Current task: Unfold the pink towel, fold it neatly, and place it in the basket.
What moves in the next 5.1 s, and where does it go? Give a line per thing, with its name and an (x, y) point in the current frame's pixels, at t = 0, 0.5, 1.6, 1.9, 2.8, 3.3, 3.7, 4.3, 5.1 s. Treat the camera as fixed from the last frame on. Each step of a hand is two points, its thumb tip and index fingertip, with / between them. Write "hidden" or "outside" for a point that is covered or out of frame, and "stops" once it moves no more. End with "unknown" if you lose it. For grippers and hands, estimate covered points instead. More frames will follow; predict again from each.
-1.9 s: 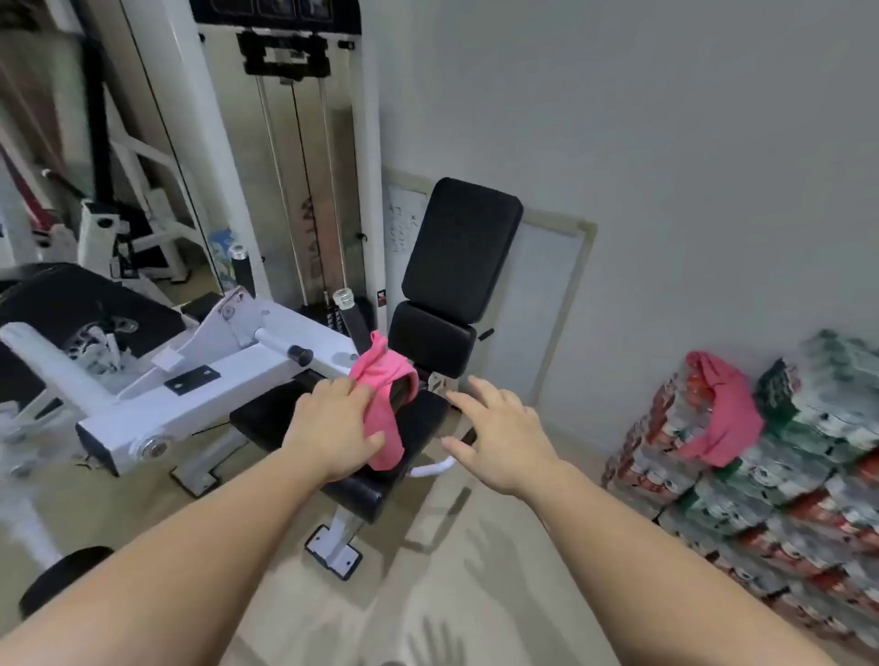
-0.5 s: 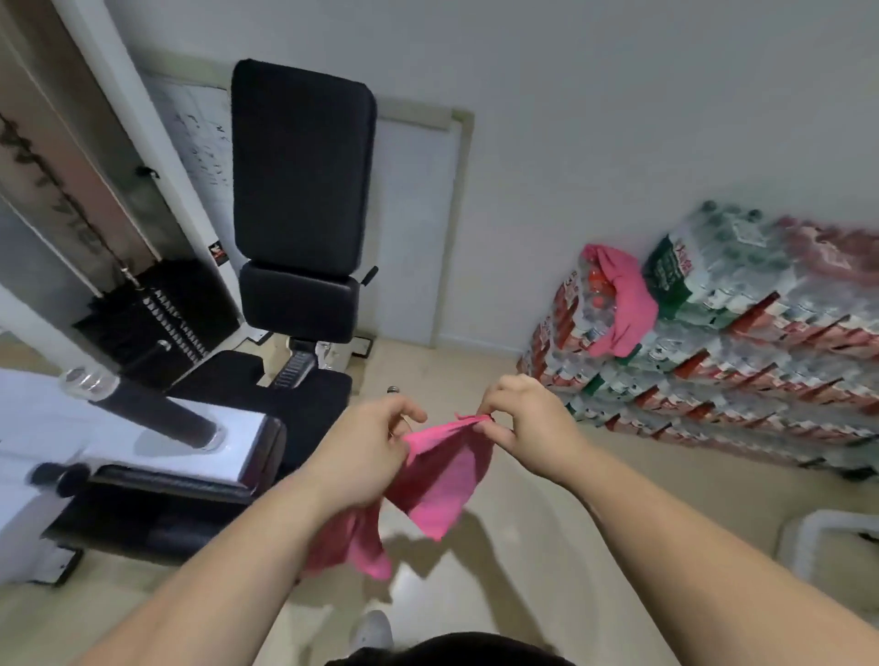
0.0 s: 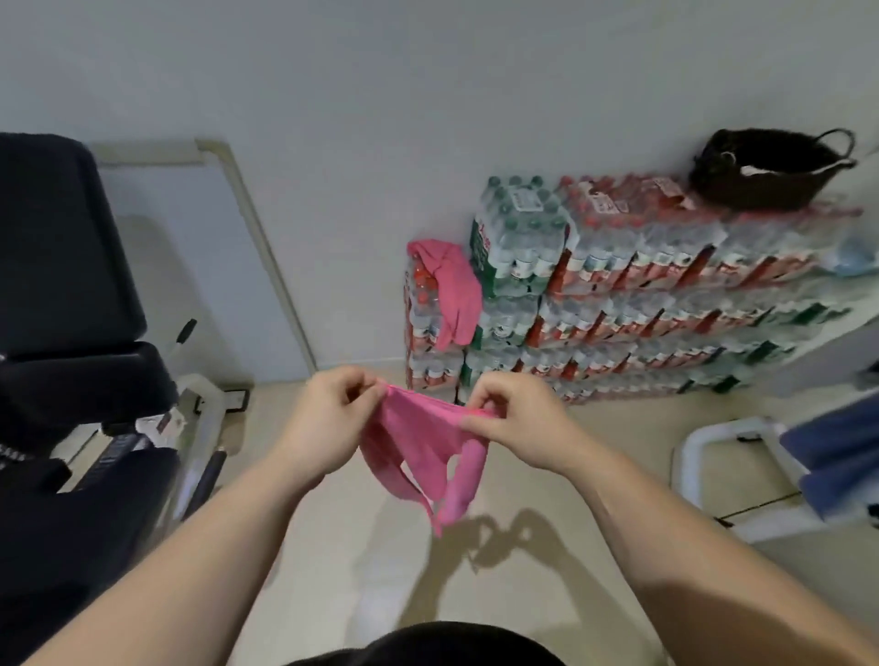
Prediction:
pink towel: (426, 446) (536, 350) (600, 219) (636, 217) (621, 214) (620, 174) (616, 195) (613, 188) (601, 199)
left hand: (378, 389)/(385, 405) (494, 281)/(498, 292) (625, 194)/(622, 200) (637, 181)/(634, 185) (584, 194)/(578, 187) (587, 126)/(578, 131) (620, 189)/(594, 185) (596, 181)/(569, 179) (515, 181)/(514, 187)
right hand: (457, 423)/(475, 421) (617, 350)/(613, 352) (633, 202)/(622, 191) (642, 210)/(633, 206) (688, 205)/(676, 207) (708, 132)/(697, 137) (638, 195)/(651, 186) (628, 178)/(629, 164) (611, 193)/(605, 177)

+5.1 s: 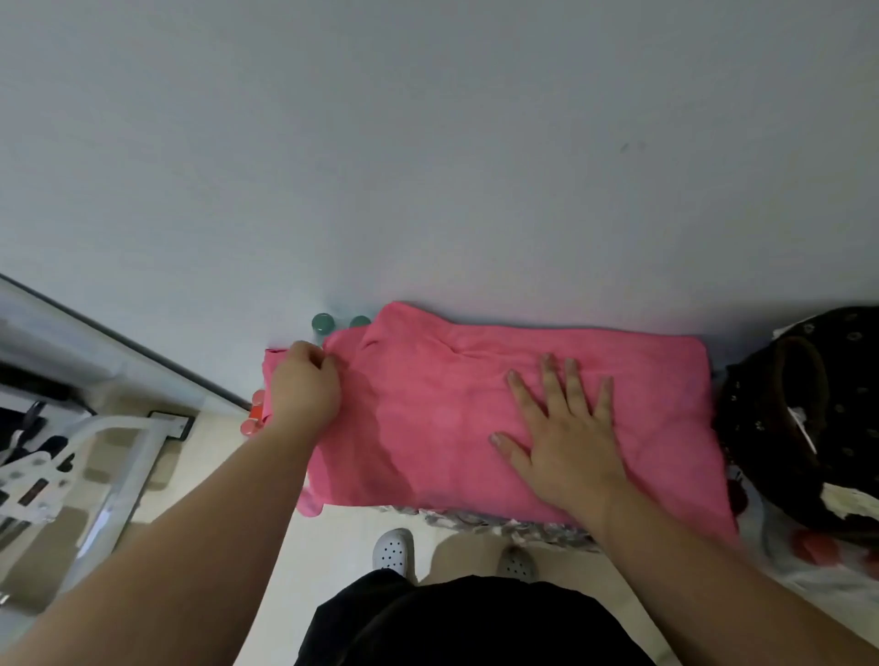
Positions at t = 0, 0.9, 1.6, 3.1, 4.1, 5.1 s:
pink towel: (488, 419) (421, 405) (389, 399) (409, 413) (555, 427) (554, 406)
left hand: (323, 358)/(326, 363) (288, 362)/(276, 385) (272, 387)/(281, 352) (296, 310)/(304, 288) (474, 422)/(464, 382) (432, 467)/(404, 500)
right hand: (494, 427)/(517, 366) (289, 445)/(304, 399) (258, 416)/(297, 385) (284, 466)/(278, 476) (530, 498)/(533, 449) (438, 407)/(430, 367)

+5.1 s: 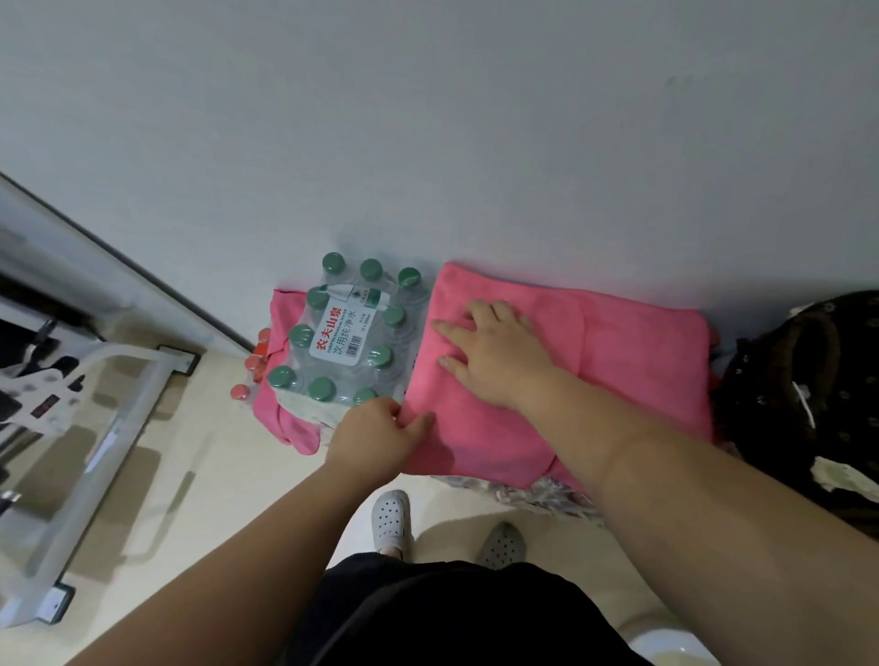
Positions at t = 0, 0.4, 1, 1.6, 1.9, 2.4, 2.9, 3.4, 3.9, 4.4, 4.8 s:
pink towel: (556, 364) (558, 371) (520, 366) (372, 332) (356, 342) (379, 346) (390, 362) (389, 348) (405, 353) (426, 356) (424, 353)
left hand: (429, 410)/(398, 437) (435, 423)/(402, 432) (380, 417)/(374, 441) (246, 390)/(231, 424) (255, 363)/(225, 378) (385, 405)/(343, 420) (360, 416)/(355, 420) (336, 399)/(349, 395) (465, 430)/(469, 430) (497, 431)/(489, 436) (454, 435)/(443, 381)
right hand: (441, 353)/(437, 315) (401, 323)/(414, 303) (368, 297)/(410, 267) (242, 303)/(266, 258) (371, 314)/(406, 273) (394, 321)/(416, 293) (383, 336)/(396, 302) (396, 254)/(402, 236) (470, 337)/(487, 294) (495, 350)/(518, 306) (444, 375)/(466, 321)

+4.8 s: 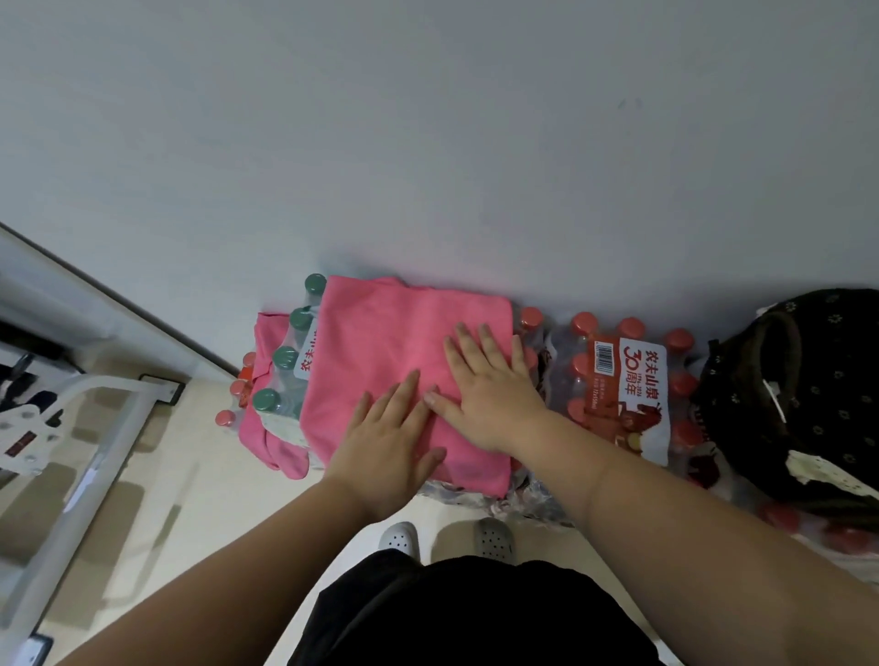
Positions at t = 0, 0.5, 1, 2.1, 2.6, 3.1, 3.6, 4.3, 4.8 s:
pink towel: (409, 368) (410, 390) (420, 390) (384, 447) (372, 514) (361, 636) (384, 646) (408, 607) (366, 509)
left hand: (443, 449)/(430, 396) (365, 387)/(364, 344) (366, 316)/(369, 298) (306, 402)/(327, 396) (281, 450)/(248, 458) (255, 518)/(195, 536) (276, 527)/(219, 537) (276, 555)/(255, 508) (252, 435)/(247, 430)
right hand: (429, 389)/(450, 335) (426, 450)/(451, 392) (497, 336)/(500, 321) (489, 419)/(483, 422) (493, 530)/(475, 526) (512, 655)/outside (525, 650)/(557, 650) (577, 583)/(561, 541) (484, 481)/(482, 496)

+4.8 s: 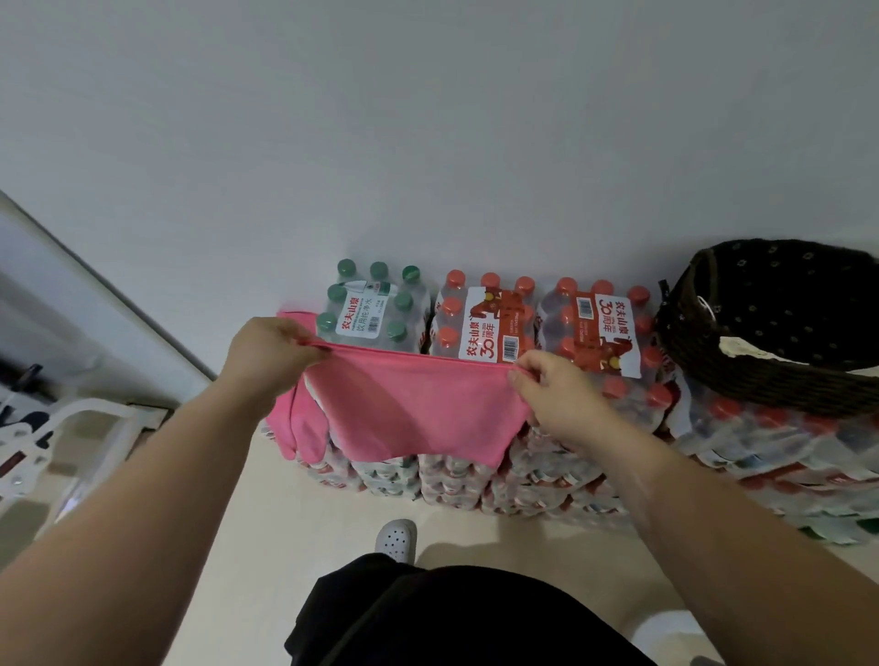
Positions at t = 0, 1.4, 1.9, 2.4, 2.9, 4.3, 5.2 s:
pink towel: (419, 402) (416, 283) (418, 309) (405, 306) (413, 314) (456, 290) (479, 317)
left hand: (325, 352)/(322, 347) (347, 229)/(355, 220) (323, 335)/(333, 322) (370, 296)/(374, 280) (386, 310)/(384, 276) (456, 290)/(452, 223) (518, 334)/(498, 287)
right hand: (509, 372)/(509, 384) (501, 245)/(500, 245) (488, 351)/(490, 343) (425, 297)/(454, 283) (436, 302)/(475, 275) (487, 273)/(492, 269) (505, 310)/(509, 307)

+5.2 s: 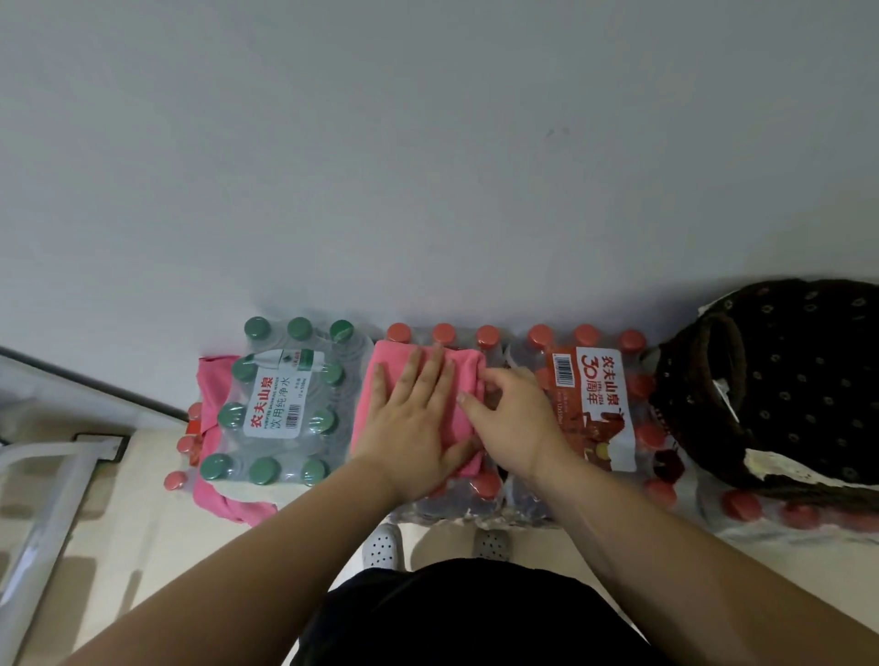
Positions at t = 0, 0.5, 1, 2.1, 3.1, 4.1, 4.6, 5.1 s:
pink towel: (426, 405) (435, 408) (422, 398) (398, 386) (418, 394) (451, 394) (676, 324) (793, 403)
left hand: (476, 433)/(450, 357) (458, 427)/(435, 357) (417, 417)/(407, 362) (391, 346)/(395, 358) (459, 435)/(437, 371) (463, 404)/(481, 348) (707, 347)/(704, 261) (752, 399)/(750, 326)
right hand: (460, 394)/(466, 380) (472, 393)/(480, 392) (425, 408)/(448, 351) (395, 463)/(388, 394) (479, 431)/(448, 361) (472, 385)/(495, 333) (715, 289)/(751, 223) (802, 363)/(788, 314)

